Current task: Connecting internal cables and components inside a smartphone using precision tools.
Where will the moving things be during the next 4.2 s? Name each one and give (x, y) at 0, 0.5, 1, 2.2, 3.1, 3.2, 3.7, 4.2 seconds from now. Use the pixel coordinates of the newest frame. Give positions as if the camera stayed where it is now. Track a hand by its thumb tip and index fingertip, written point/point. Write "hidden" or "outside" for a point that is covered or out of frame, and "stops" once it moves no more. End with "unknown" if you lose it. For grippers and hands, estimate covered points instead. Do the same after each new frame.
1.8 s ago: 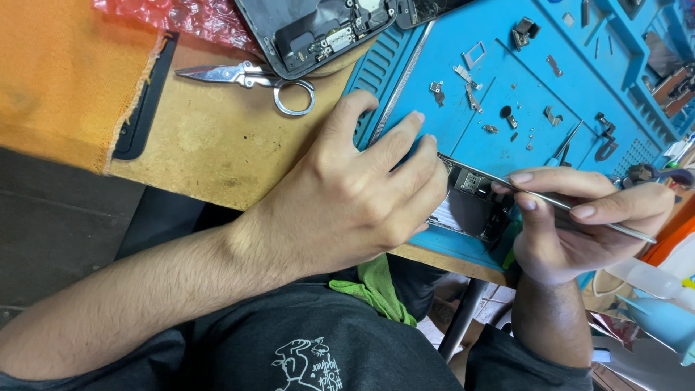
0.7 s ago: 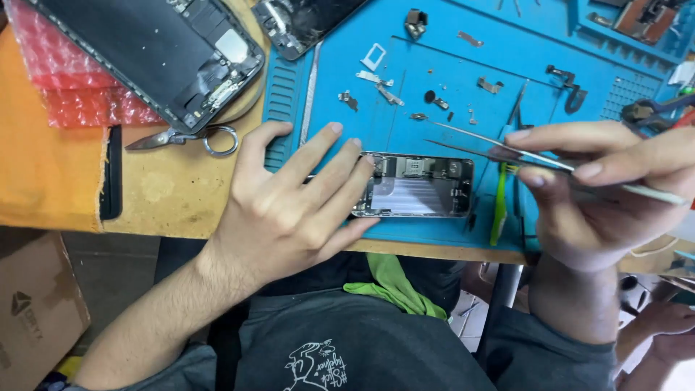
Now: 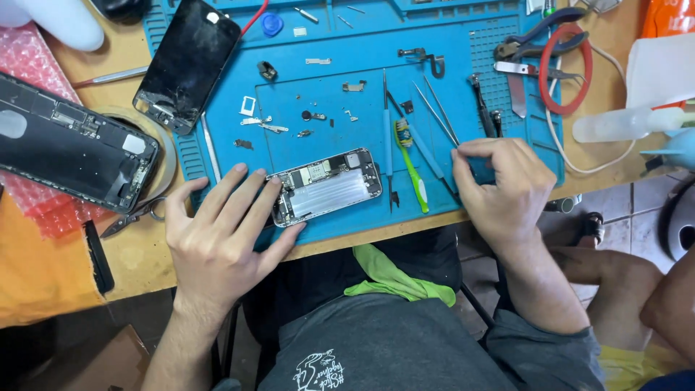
black precision screwdriver with silver cap: (481, 106) (481, 106) (481, 106) (488, 109) (298, 130) (288, 145) (311, 165) (315, 165)
small opened smartphone with silver battery bay: (324, 187) (325, 188) (325, 189) (325, 192) (299, 184) (296, 183) (260, 187) (255, 188)
left hand: (303, 214)/(275, 186) (304, 217)/(278, 186) (306, 216)/(279, 187) (306, 219)/(279, 191) (291, 212)/(256, 182) (290, 208)/(255, 180) (243, 197)/(243, 182) (240, 196)/(238, 183)
right hand: (460, 144)/(464, 155) (491, 131)/(501, 119) (498, 146)/(507, 117) (483, 123)/(501, 114) (291, 146)/(296, 124) (292, 161)/(286, 118) (315, 178)/(293, 158) (320, 182)/(295, 159)

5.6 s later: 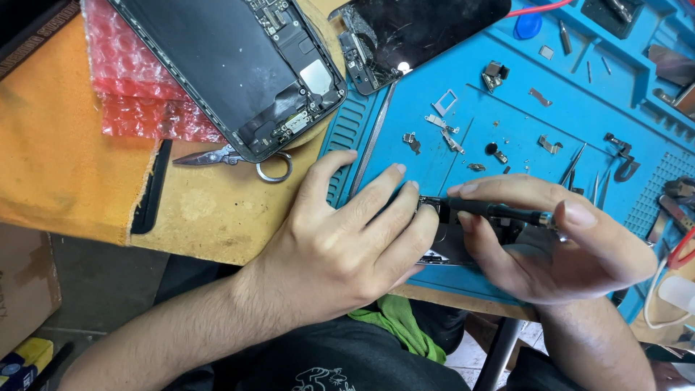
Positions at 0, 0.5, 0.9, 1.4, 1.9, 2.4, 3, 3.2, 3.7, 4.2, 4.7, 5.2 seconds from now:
black precision screwdriver with silver cap: (497, 211) (502, 195) (500, 190) (501, 191) (498, 203) (496, 196) (498, 202) stops
left hand: (431, 232)/(423, 209) (425, 262)/(428, 194) (429, 256)/(424, 192) (427, 256)/(417, 201) (427, 256)/(414, 201) (427, 255)/(415, 200) (423, 253)/(412, 213) stops
right hand: (470, 218)/(575, 199) (484, 196)/(588, 165) (481, 187)/(569, 146) (465, 181)/(579, 173) (477, 189)/(575, 193) (483, 191)/(566, 167) (477, 193)/(578, 189) (485, 196)/(573, 185) (482, 193)/(572, 181) (481, 194)/(573, 189) (476, 195)/(568, 182) (481, 190)/(574, 186)

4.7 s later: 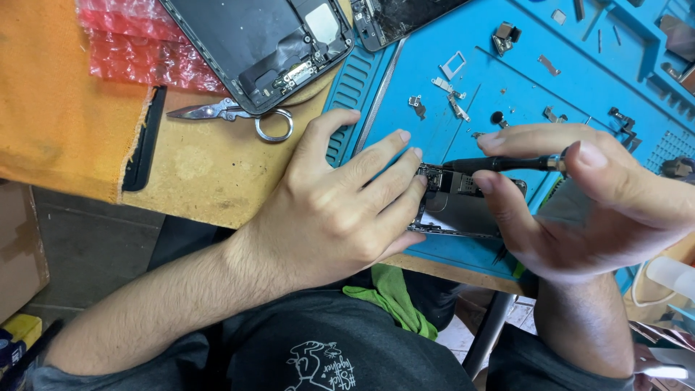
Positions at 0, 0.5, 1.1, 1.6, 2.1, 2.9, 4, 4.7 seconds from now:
right hand: (481, 163)/(583, 139) (486, 159)/(590, 142) (492, 165)/(586, 141) (480, 159)/(586, 137) (479, 169)/(570, 148) (484, 152)/(588, 134) (467, 167)/(570, 159) (483, 164)/(562, 160)

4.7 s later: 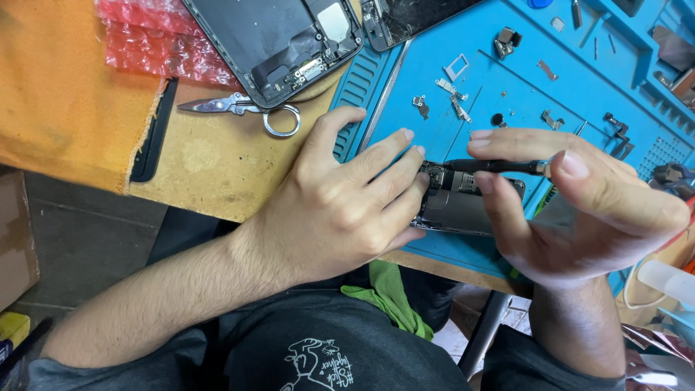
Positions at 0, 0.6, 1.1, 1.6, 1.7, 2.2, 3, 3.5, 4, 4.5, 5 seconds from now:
black precision screwdriver with silver cap: (495, 166) (498, 166) (499, 166) (499, 166) (500, 167) (497, 165) (497, 169) (496, 163) (496, 163) (570, 168) (659, 246)
small opened smartphone with silver battery bay: (460, 201) (461, 201) (461, 201) (460, 201) (461, 201) (460, 202) (461, 202) (460, 202) (461, 202) (465, 203) (469, 214)
left hand: (424, 219)/(410, 182) (427, 219)/(413, 180) (427, 221)/(413, 180) (425, 222)/(410, 181) (423, 222)/(412, 181) (425, 221)/(413, 179) (423, 224)/(413, 179) (422, 224)/(411, 180) (420, 226)/(413, 180) (420, 229)/(421, 180) (428, 233)/(434, 173)
right hand: (484, 161)/(563, 154) (481, 159)/(571, 150) (482, 159)/(567, 147) (496, 159)/(567, 145) (495, 160)/(575, 146) (480, 165)/(563, 144) (478, 163)/(568, 150) (481, 161)/(563, 141) (475, 159)/(563, 145) (544, 171)/(690, 164) outside/(681, 239)

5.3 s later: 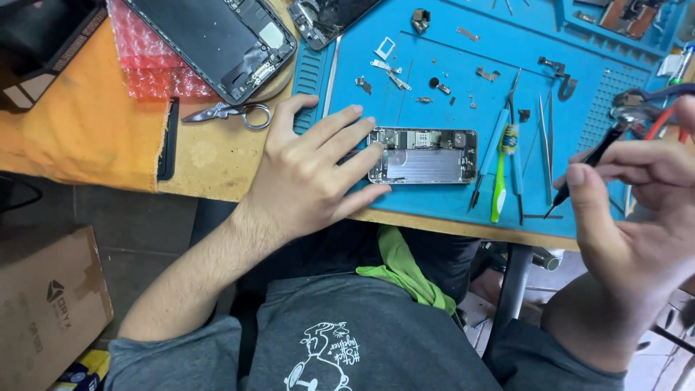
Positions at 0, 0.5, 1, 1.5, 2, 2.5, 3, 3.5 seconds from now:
black precision screwdriver with silver cap: (587, 163) (518, 199) (473, 202) (467, 180) (479, 184) (486, 194) (486, 208) hidden
small opened smartphone with silver battery bay: (421, 156) (428, 156) (429, 126) (426, 143) (427, 147) (427, 148) (429, 148) (432, 158)
left hand: (393, 180)/(375, 148) (400, 181)/(379, 149) (394, 146)/(383, 120) (404, 158)/(378, 121) (405, 155)/(372, 120) (400, 150)/(372, 121) (393, 140)/(371, 129) (392, 138)/(371, 122)
right hand: (581, 156)/(599, 168) (513, 207)/(535, 194) (441, 229)/(460, 143) (443, 192)/(439, 137) (487, 172)/(447, 149) (484, 194)/(450, 154) (475, 220)/(450, 159) (482, 219)/(453, 171)

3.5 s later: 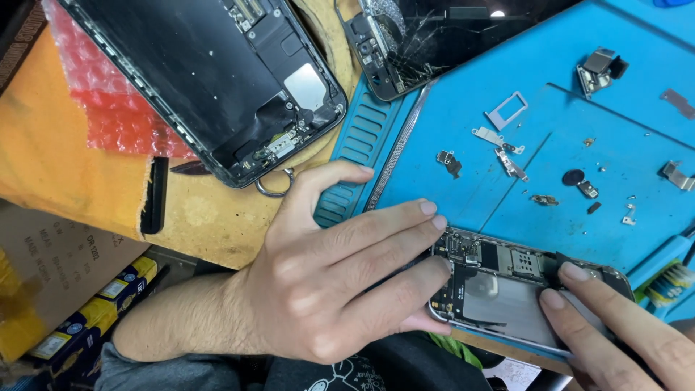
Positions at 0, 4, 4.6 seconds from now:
small opened smartphone with silver battery bay: (521, 293) (497, 315) (489, 333)
left hand: (471, 324)/(441, 265) (439, 321)/(441, 309) (422, 335)/(433, 315)
right hand: (563, 358)/(544, 284) outside/(502, 311) outside/(452, 304)

